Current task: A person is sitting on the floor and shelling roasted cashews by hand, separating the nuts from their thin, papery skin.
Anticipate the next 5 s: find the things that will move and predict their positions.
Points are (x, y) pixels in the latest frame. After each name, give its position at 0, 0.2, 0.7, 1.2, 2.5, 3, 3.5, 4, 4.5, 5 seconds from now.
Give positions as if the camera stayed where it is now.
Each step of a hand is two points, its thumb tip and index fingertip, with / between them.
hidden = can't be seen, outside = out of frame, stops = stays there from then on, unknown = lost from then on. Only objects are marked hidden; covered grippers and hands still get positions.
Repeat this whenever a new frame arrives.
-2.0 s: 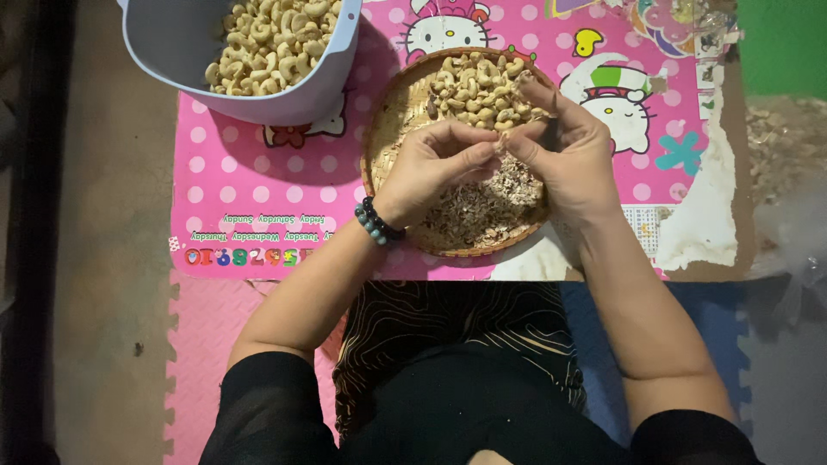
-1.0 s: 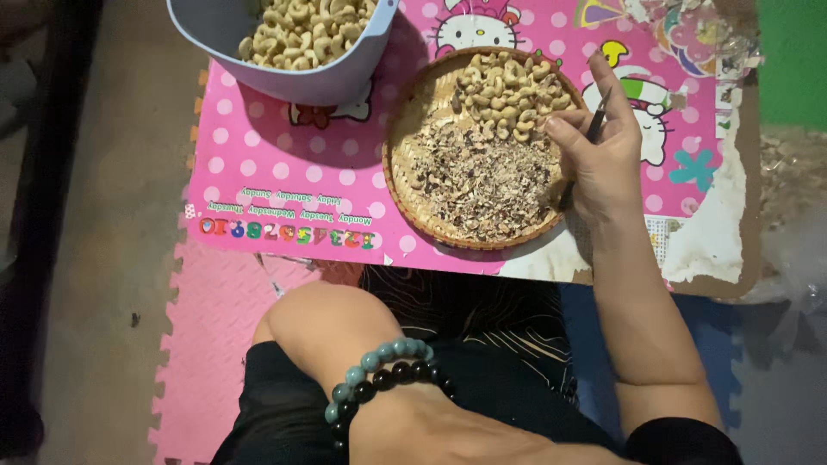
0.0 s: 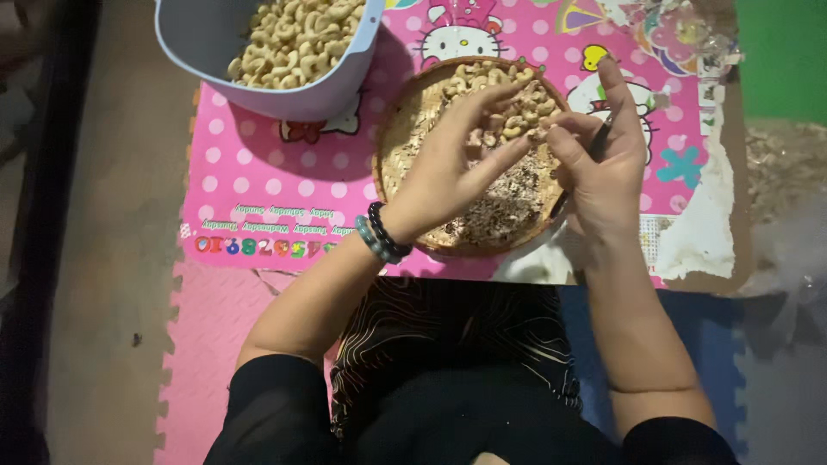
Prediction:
small dark peeling knife: (597, 145) (588, 149) (561, 160) (555, 155) (537, 172) (534, 176) (536, 174) (538, 173) (536, 175) (531, 178)
left hand: (527, 152)/(523, 93) (526, 163)/(525, 140) (506, 155)/(511, 142) (491, 152)/(502, 128) (497, 157)/(492, 137) (494, 161)/(491, 143) (494, 157)/(490, 136) (494, 158)/(491, 139) (491, 145)/(492, 132) (491, 150)/(489, 136)
right hand: (550, 132)/(606, 68) (538, 136)/(610, 74) (514, 155)/(568, 89) (525, 146)/(558, 86) (507, 160)/(505, 152) (510, 161)/(501, 155) (505, 164)/(507, 147) (504, 163)/(499, 153) stops

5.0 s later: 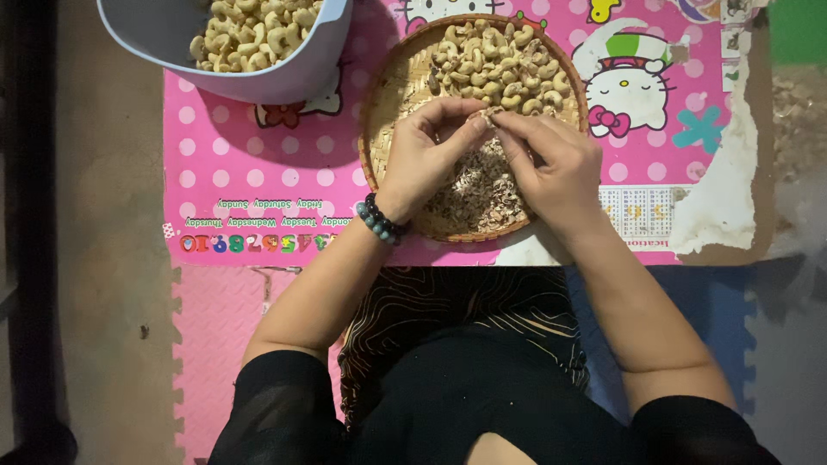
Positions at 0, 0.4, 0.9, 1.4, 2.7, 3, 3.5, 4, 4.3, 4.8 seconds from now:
small dark peeling knife: (531, 152) (531, 146) (531, 137) (528, 150) (532, 149) (545, 143) (536, 149) stops
left hand: (485, 123)/(482, 106) (481, 120)/(479, 101) (479, 129)/(480, 102) (482, 127)/(474, 103) (490, 137)/(484, 112) (495, 137)/(489, 106) (489, 133)/(486, 100) (490, 140)/(489, 103) (488, 134)/(490, 95) (488, 145)/(494, 112)
right hand: (502, 132)/(494, 122) (506, 131)/(505, 109) (505, 128)/(514, 115) (498, 133)/(491, 119) (501, 132)/(497, 127) (519, 127)/(511, 115) (502, 135)/(501, 120) (503, 132)/(498, 125) (504, 138)/(499, 121) (504, 140)/(497, 128)

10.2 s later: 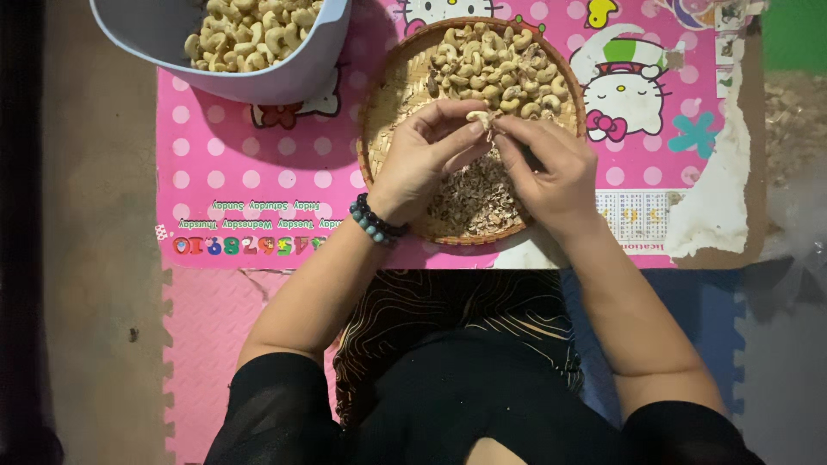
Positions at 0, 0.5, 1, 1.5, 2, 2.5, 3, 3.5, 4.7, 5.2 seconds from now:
small dark peeling knife: (530, 155) (532, 155) (537, 154) (538, 154) (534, 154) (532, 159) (544, 151) (538, 155) (546, 150) (531, 157)
cashew nut: (479, 118) (481, 120) (483, 121) (484, 122) (488, 121) (488, 123) stops
left hand: (484, 127)/(482, 108) (489, 131)/(486, 112) (487, 130)/(487, 111) (485, 132)/(488, 115) (491, 139)/(487, 98) (491, 143)/(484, 105) (490, 141)/(488, 106) (487, 137)/(489, 105) (486, 131)/(494, 124) (487, 132)/(492, 121)
right hand: (498, 141)/(494, 126) (504, 140)/(498, 128) (506, 138)/(501, 125) (508, 136)/(501, 128) (500, 143)/(498, 130) (499, 146)/(495, 136) (508, 136)/(504, 128) (503, 147)/(504, 137) (520, 131)/(511, 118) (509, 140)/(500, 126)

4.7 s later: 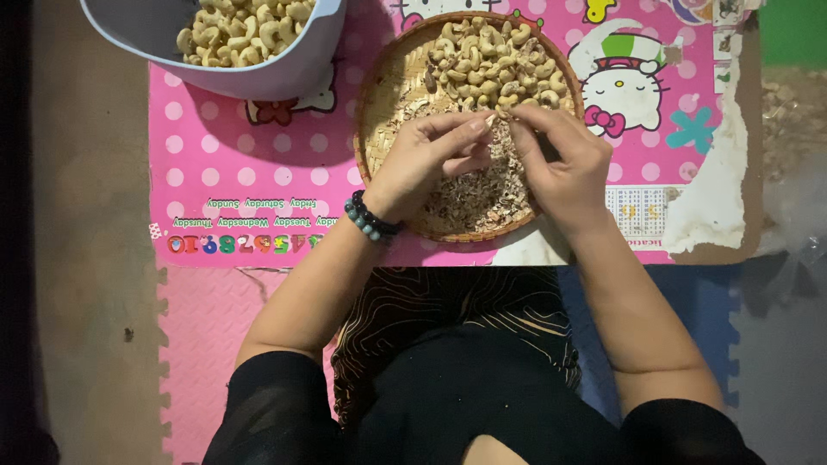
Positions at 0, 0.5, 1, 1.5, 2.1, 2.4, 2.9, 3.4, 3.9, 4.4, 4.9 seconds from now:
small dark peeling knife: (545, 146) (530, 153) (541, 147) (533, 153) (534, 152) (533, 154) (533, 153) (534, 153) (533, 154) (530, 155) (541, 150)
right hand: (519, 127)/(510, 113) (507, 136)/(499, 122) (515, 129)/(508, 110) (507, 134)/(499, 123) (507, 134)/(501, 119) (506, 136)/(500, 125) (504, 136)/(501, 124) (507, 134)/(502, 122) (505, 137)/(500, 126) (503, 139)/(499, 130) (509, 134)/(503, 123)

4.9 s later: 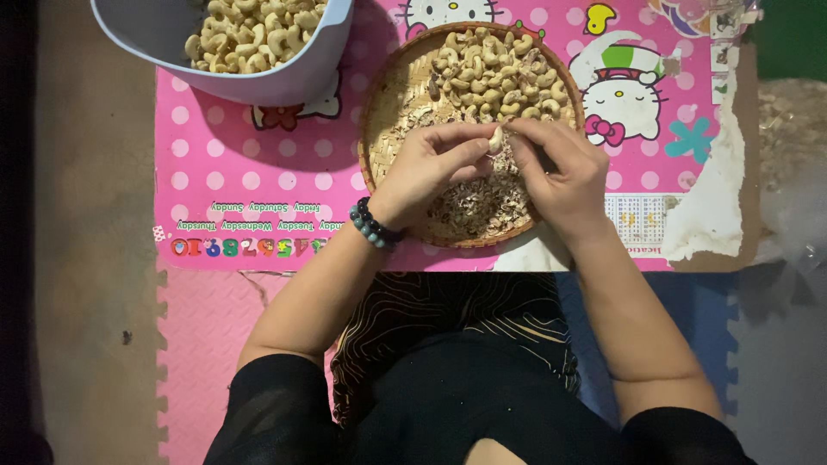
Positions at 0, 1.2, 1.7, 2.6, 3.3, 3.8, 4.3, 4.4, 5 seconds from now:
left hand: (488, 149)/(495, 134) (492, 145)/(492, 119) (493, 144)/(492, 119) (490, 139)/(492, 118) (494, 148)/(488, 112) (487, 142)/(496, 116) (487, 139)/(496, 116) (486, 138)/(494, 117) (490, 143)/(497, 123)

